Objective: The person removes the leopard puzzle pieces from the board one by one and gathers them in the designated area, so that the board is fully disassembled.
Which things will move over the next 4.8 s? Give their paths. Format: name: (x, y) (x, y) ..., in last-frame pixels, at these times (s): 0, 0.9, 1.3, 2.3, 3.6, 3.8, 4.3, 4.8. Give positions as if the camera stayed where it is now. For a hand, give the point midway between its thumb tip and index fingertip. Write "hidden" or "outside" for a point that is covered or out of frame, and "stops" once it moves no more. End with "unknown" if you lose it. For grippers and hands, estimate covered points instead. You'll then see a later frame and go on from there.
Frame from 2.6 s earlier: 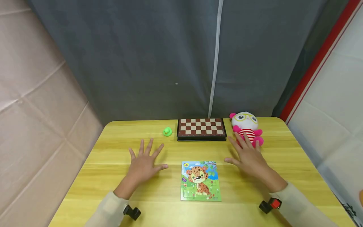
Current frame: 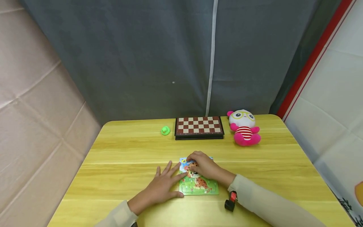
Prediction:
right hand: (187, 167) (182, 163) (181, 163) (182, 163) (186, 160) (184, 159) (182, 158) (184, 156)

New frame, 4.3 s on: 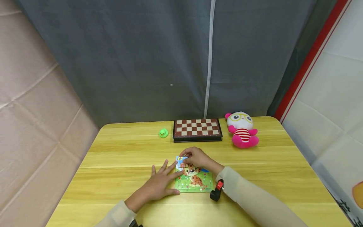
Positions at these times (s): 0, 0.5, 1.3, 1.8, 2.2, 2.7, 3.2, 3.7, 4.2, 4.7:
puzzle piece with sun and leopard ear: (183, 161) (184, 160) (194, 157) (204, 156) (213, 155) (216, 155) stops
right hand: (181, 161) (182, 159) (192, 155) (202, 153) (211, 152) (215, 152) stops

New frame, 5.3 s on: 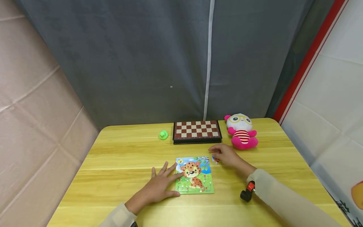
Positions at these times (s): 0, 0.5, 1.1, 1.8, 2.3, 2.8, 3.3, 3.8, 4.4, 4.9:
right hand: (211, 153) (203, 156) (193, 160) (186, 167) (186, 168) (188, 165) (188, 165) (188, 165) (190, 160) (196, 159)

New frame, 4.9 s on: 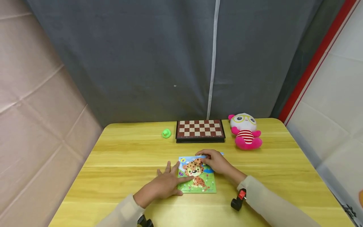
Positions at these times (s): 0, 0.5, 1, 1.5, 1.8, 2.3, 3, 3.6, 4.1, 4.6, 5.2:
puzzle piece with spotted leopard forehead: (201, 160) (209, 158) (221, 158) (231, 158) (233, 157) (233, 157) (231, 158) (232, 157) stops
right hand: (198, 158) (208, 156) (220, 155) (231, 155) (233, 155) (233, 155) (233, 155) (233, 158) (231, 157) (224, 157) (211, 161)

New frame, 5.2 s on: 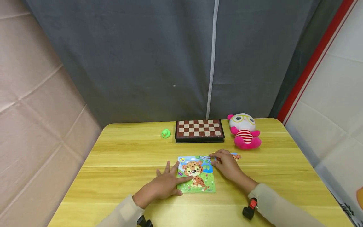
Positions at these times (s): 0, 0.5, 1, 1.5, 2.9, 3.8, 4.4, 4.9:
puzzle piece with blue sky and leaves: (206, 163) (206, 163) (206, 163) (205, 163) (205, 162) (209, 162) (219, 164) (233, 164)
right hand: (211, 161) (201, 166) (199, 169) (199, 169) (202, 163) (207, 161) (220, 162) (235, 162)

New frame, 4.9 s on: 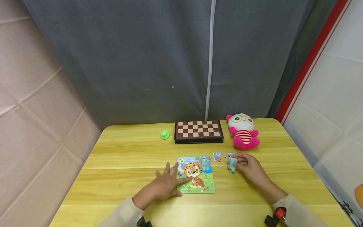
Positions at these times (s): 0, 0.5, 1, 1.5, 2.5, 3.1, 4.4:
puzzle piece with blue sky and leaves: (232, 164) (247, 162) (250, 159) (248, 159) (248, 158) (248, 158) hidden
right hand: (234, 162) (250, 159) (254, 157) (252, 156) (252, 155) (251, 157) (235, 159)

